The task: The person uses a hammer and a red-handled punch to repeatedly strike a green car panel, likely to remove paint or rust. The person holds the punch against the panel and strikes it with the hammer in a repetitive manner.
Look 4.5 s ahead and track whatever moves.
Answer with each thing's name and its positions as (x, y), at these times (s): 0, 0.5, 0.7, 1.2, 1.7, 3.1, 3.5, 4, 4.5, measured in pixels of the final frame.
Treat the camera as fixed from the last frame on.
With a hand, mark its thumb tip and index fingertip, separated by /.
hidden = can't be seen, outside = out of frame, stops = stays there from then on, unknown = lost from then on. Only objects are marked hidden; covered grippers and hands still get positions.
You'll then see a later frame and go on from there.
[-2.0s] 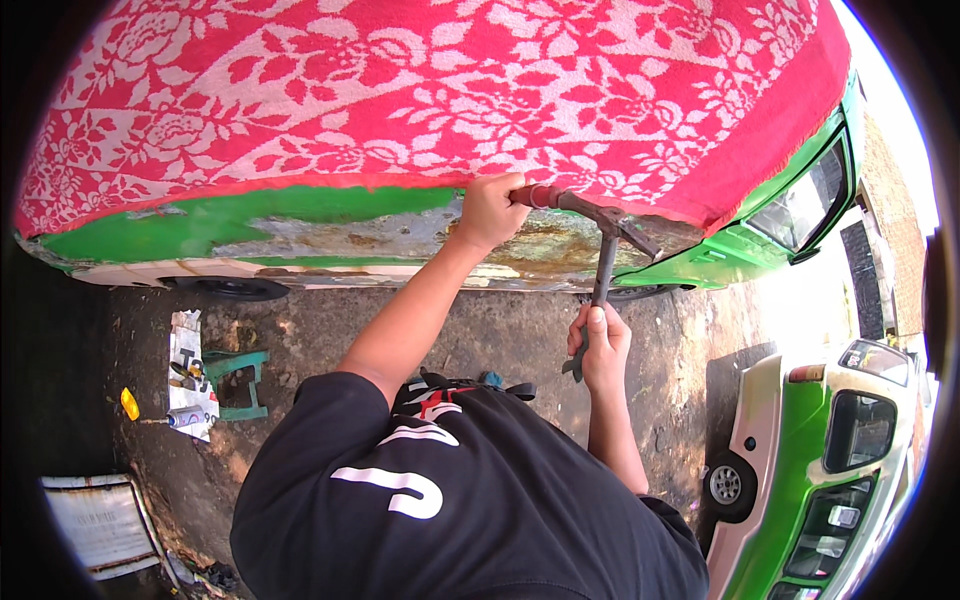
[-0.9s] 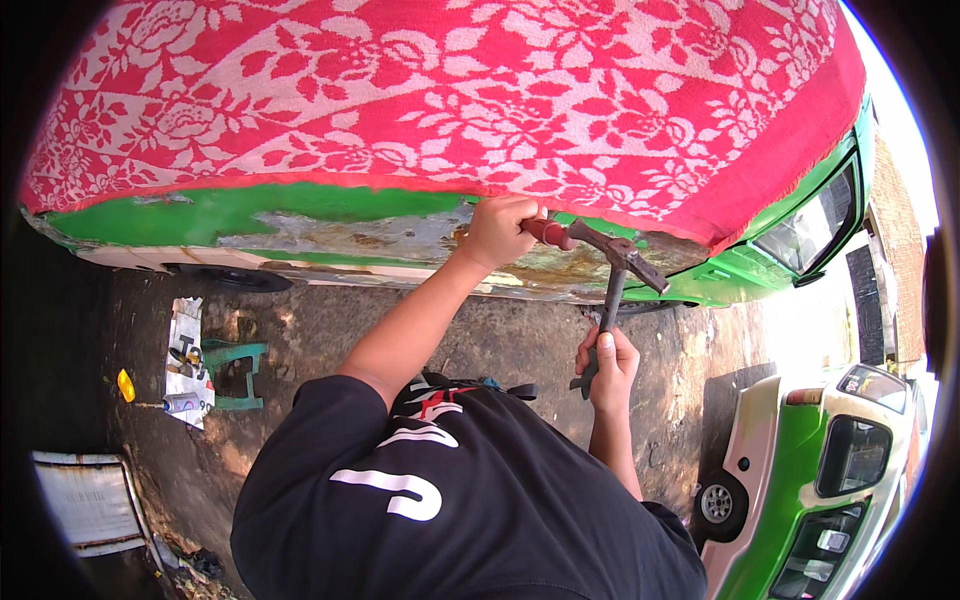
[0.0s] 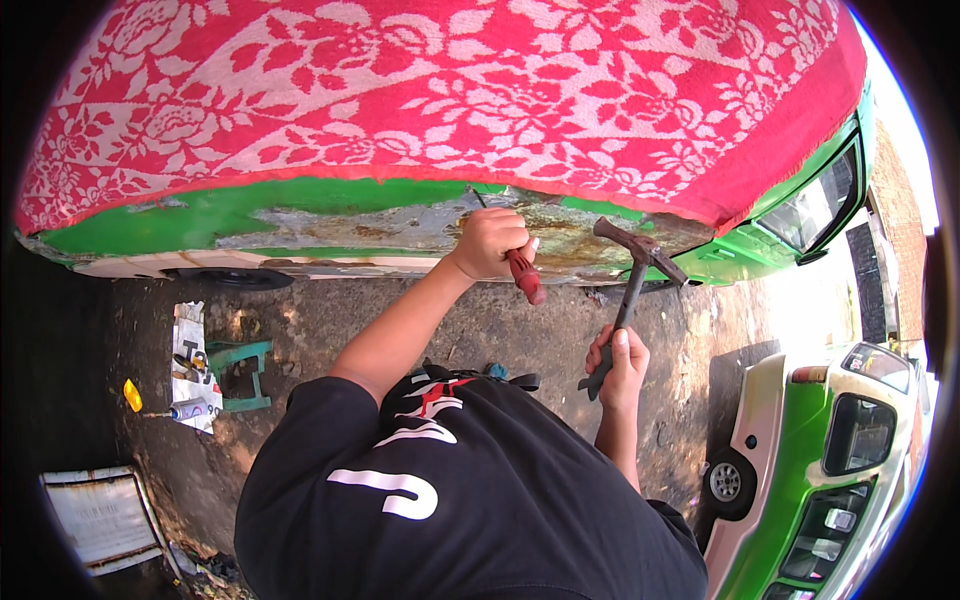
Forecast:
red-handled punch: (514, 258) (519, 257) (538, 238) (546, 227) (555, 224) (548, 211) (545, 232) (519, 248) (500, 244)
metal hammer with dark handle: (630, 295) (615, 302) (613, 324) (631, 313) (653, 303) (632, 275) (641, 284) (645, 278) (637, 277)
left hand: (532, 240)/(502, 245) (533, 240)/(511, 245) (545, 233)/(536, 231) (546, 226)/(544, 223) (552, 226)/(550, 221) (545, 214)/(547, 208) (554, 215)/(535, 224) (534, 221)/(510, 236) (522, 224)/(493, 233)
right hand: (621, 329)/(600, 343) (607, 335)/(589, 350) (605, 352)/(583, 362) (624, 352)/(599, 356) (640, 333)/(614, 344) (633, 306)/(610, 326) (637, 312)/(615, 330) (648, 304)/(627, 325) (638, 305)/(616, 326)

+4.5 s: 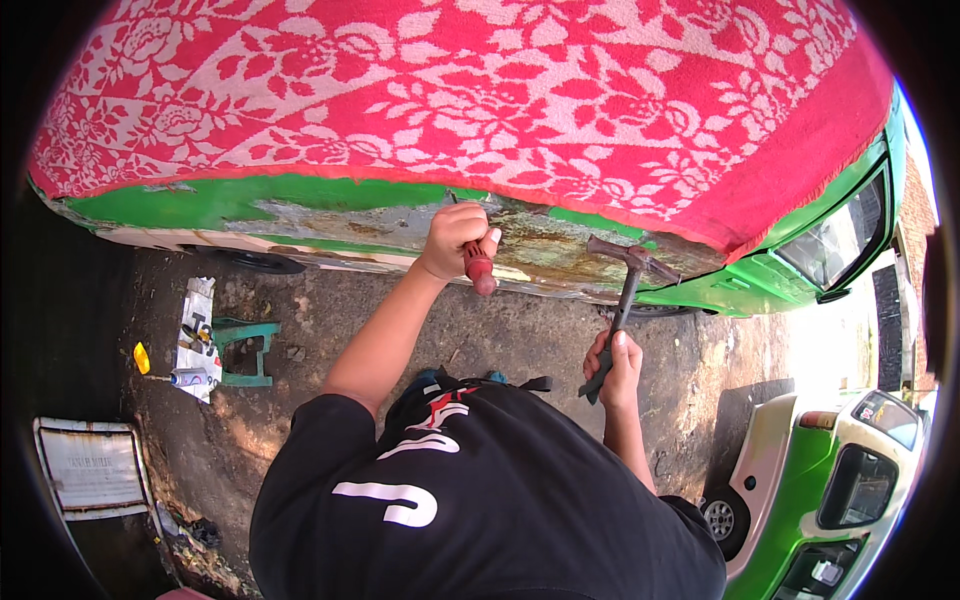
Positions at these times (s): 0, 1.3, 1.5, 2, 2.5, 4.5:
red-handled punch: (473, 252) (451, 265) (453, 261) (481, 227) (484, 205) (474, 261)
metal hammer with dark handle: (624, 300) (597, 340) (596, 335) (532, 310) (608, 326) (625, 305)
left hand: (498, 233)/(466, 240) (479, 250)/(449, 250) (483, 244)/(452, 245) (502, 211)/(470, 221) (510, 198)/(489, 202) (495, 236)/(471, 246)
right hand: (622, 331)/(596, 350) (587, 366)/(559, 381) (584, 364)/(557, 381) (542, 357)/(545, 377) (574, 355)/(558, 371) (611, 339)/(582, 358)

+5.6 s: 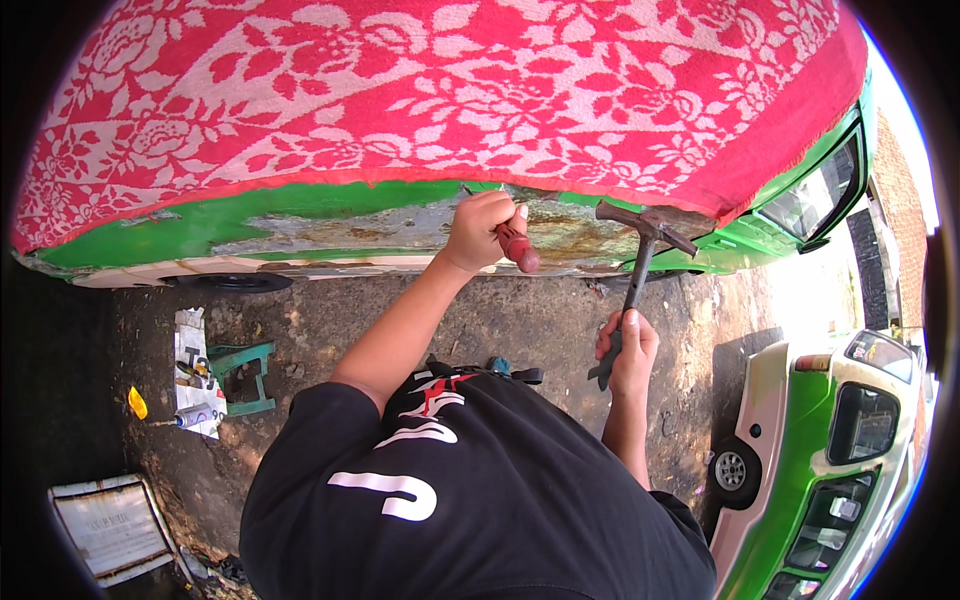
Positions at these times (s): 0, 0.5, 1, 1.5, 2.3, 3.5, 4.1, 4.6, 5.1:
red-handled punch: (504, 235) (493, 175) (507, 261) (498, 252) (520, 197) (509, 248) (514, 241) (526, 200) (526, 223)
metal hammer with dark handle: (639, 273) (600, 231) (647, 259) (644, 264) (661, 289) (636, 273) (631, 274) stops
left hand: (524, 209)/(498, 221) (515, 174)/(502, 184) (528, 238)/(499, 247) (519, 229)/(491, 239) (538, 186)/(518, 196) (527, 225)/(499, 237) (531, 220)/(505, 231) (537, 184)/(521, 197) (544, 205)/(516, 219)
right hand: (632, 310)/(608, 330) (616, 274)/(608, 299) (642, 294)/(617, 312) (639, 300)/(617, 316) (643, 318)/(618, 328) (630, 310)/(608, 327) (627, 311)/(606, 328) (626, 315)/(611, 337) unknown

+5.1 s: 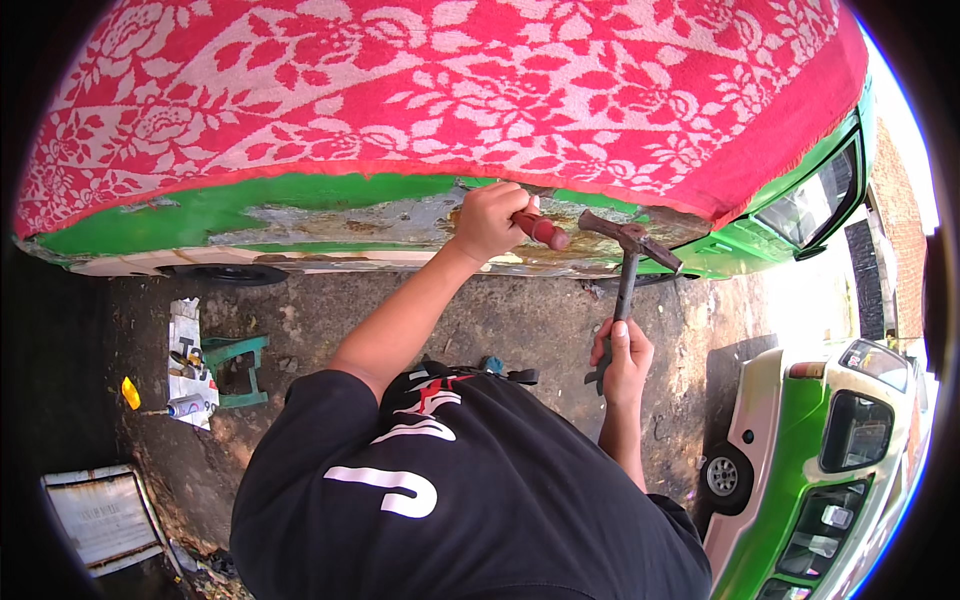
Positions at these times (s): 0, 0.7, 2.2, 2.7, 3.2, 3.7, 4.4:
red-handled punch: (521, 219) (525, 220) (516, 228) (517, 227) (511, 201) (515, 236) (517, 237)
metal hammer with dark handle: (626, 280) (627, 283) (627, 296) (625, 297) (600, 289) (632, 303) (632, 303)

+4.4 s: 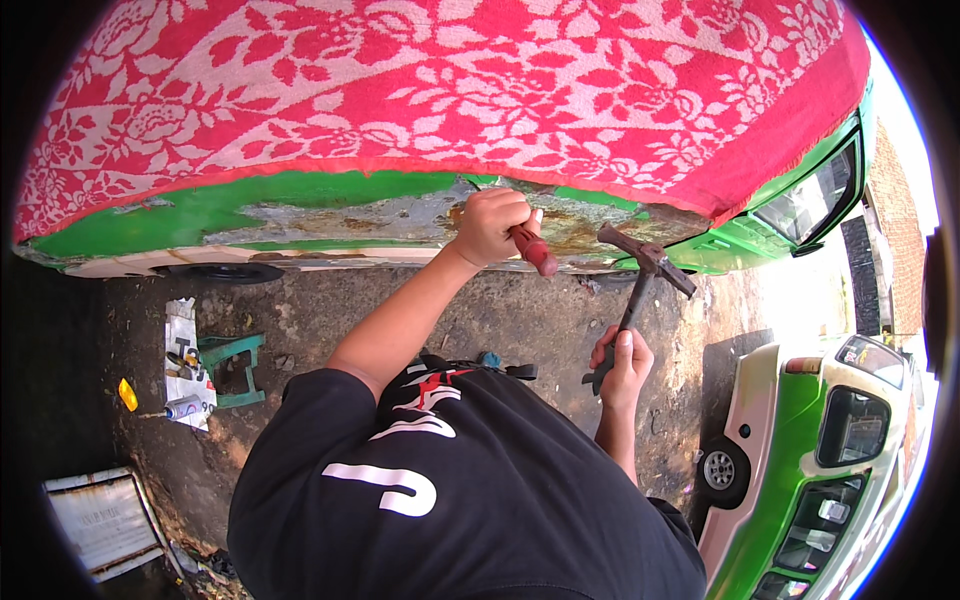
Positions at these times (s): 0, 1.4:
metal hammer with dark handle: (634, 301) (593, 313)
right hand: (627, 330)/(602, 343) (594, 330)/(585, 329)

